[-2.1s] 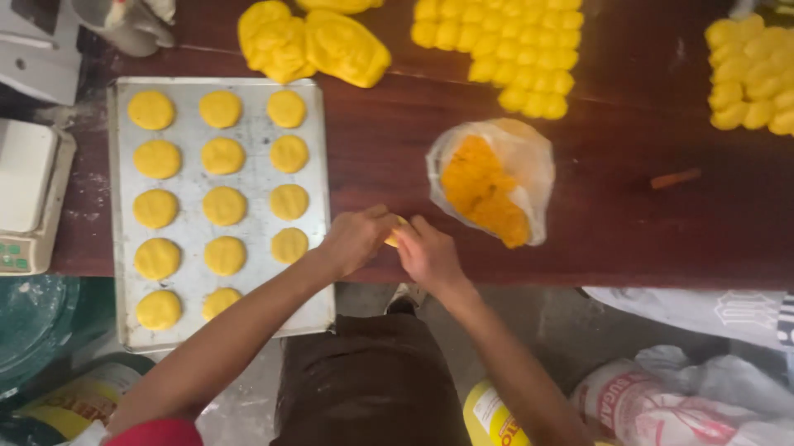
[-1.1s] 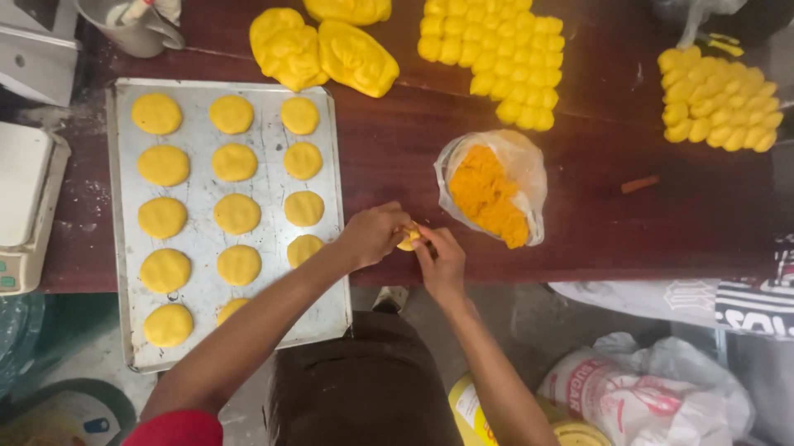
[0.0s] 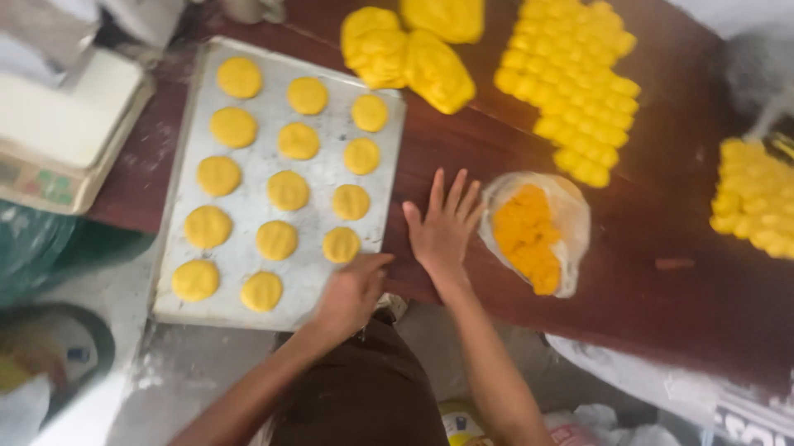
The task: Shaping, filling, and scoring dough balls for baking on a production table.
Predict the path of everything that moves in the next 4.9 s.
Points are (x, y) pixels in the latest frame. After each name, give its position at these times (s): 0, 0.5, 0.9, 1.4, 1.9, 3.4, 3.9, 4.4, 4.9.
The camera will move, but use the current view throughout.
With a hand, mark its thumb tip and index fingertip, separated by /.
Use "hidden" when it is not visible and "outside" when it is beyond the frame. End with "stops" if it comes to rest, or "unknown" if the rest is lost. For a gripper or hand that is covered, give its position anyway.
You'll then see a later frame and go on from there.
filled yellow dough disc: (442, 257) (440, 263) (429, 279) (331, 293) (313, 293) (311, 295) (321, 293) stops
left hand: (387, 264)/(394, 244) (439, 267)/(447, 245) (430, 284)/(431, 260) (251, 315)/(252, 289) (253, 310)/(265, 285) (293, 278)/(279, 234) (254, 258)/(216, 211) (251, 208)/(223, 162) (141, 277)/(135, 249)
right hand: (413, 199)/(446, 167) (571, 281)/(553, 250) (474, 289)/(467, 267) (326, 317)/(334, 302) (297, 305)/(302, 283) (299, 273)/(314, 234) (306, 238)/(334, 201) (274, 238)/(297, 197) (372, 298)/(387, 282)

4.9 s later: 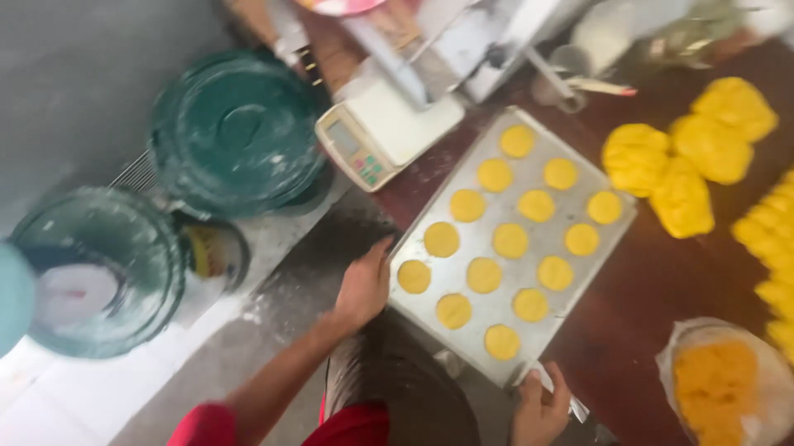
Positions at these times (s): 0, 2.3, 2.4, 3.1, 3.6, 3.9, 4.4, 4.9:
metal baking tray: (509, 243) hidden hidden hidden (516, 263) stops
yellow utility knife: hidden hidden outside outside outside outside outside (607, 388)
left hand: (380, 263)/(385, 239) (749, 407)/(745, 401) outside outside outside outside (590, 407)/(615, 399) (397, 279)/(391, 262)
right hand: (535, 374)/(550, 365) outside outside outside outside outside (654, 419)/(626, 400) (612, 340)/(609, 334)

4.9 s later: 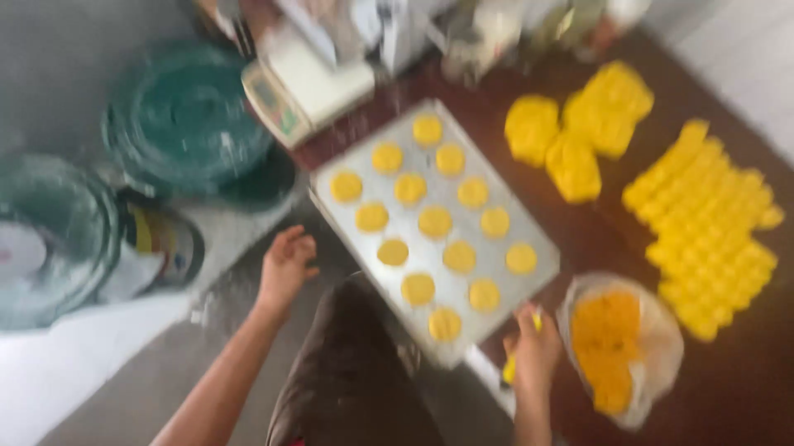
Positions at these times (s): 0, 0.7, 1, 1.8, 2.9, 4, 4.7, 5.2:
yellow utility knife: (519, 354) (382, 311) (329, 286) (346, 244) (357, 257) (374, 251) (388, 202) (422, 210)
left hand: (305, 241)/(302, 225) (301, 201)/(307, 184) (317, 219)/(328, 202) (318, 218)/(328, 204) (317, 220)/(331, 202) (317, 207)/(329, 191) (360, 182)/(367, 167) (367, 176)/(376, 155)
right hand: (520, 302)/(520, 299) (392, 272)/(408, 247) (338, 261)/(354, 249) (333, 242)/(326, 217) (345, 249)/(337, 222) (359, 242)/(354, 215) (373, 200)/(368, 175) (403, 197)/(398, 173)

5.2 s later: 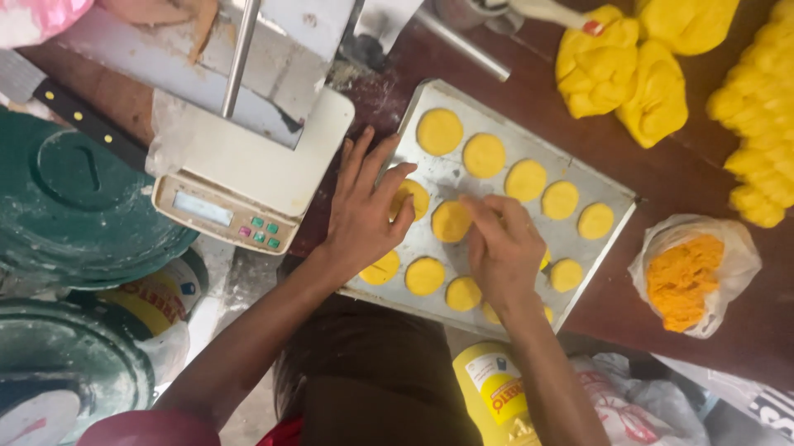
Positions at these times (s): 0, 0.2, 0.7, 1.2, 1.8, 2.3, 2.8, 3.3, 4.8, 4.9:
yellow utility knife: (509, 230) (505, 193) (515, 187) (542, 219) (608, 242) (613, 220) (664, 256) (663, 249) (548, 264) (534, 260)
left hand: (407, 200)/(409, 167) (428, 158)/(428, 123) (419, 144)/(420, 109) (462, 177)/(474, 147) (497, 178)/(512, 150) (540, 188)/(557, 164) (567, 199)/(585, 175) (581, 206)/(601, 183) (462, 231)/(474, 205) (458, 232)/(470, 207)
right hand: (479, 224)/(466, 201) (480, 188)/(463, 158) (488, 180)/(470, 153) (512, 209)/(498, 186) (581, 232)/(574, 208) (577, 214)/(576, 191) (633, 245)/(630, 223) (632, 247)/(631, 220) (526, 262)/(516, 247) (505, 257)/(495, 241)

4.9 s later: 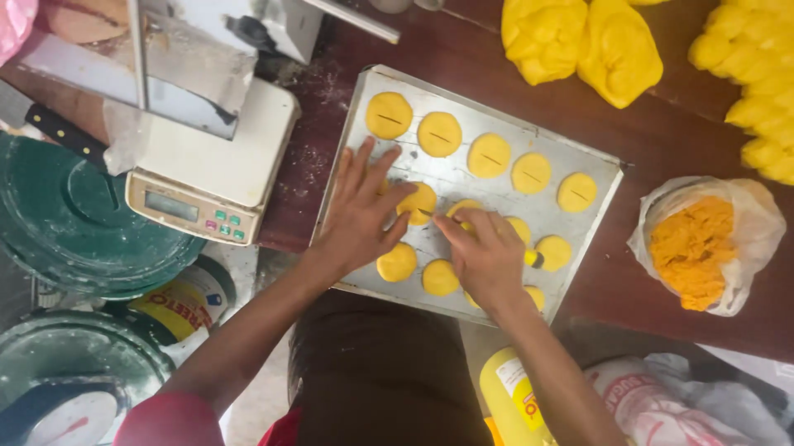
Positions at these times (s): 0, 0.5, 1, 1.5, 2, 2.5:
yellow utility knife: (484, 235) (489, 242) (532, 259) (596, 277) (600, 266) (636, 293)
left hand: (407, 214)/(413, 187) (407, 218)/(414, 192) (467, 243)/(482, 218) (493, 243)/(510, 218) (525, 235)/(545, 216) (567, 257)/(586, 236)
right hand: (456, 235)/(438, 218) (466, 244)/(449, 225) (506, 259)/(490, 239) (568, 276)/(560, 257) (575, 269)/(564, 243) (604, 291)/(604, 266)

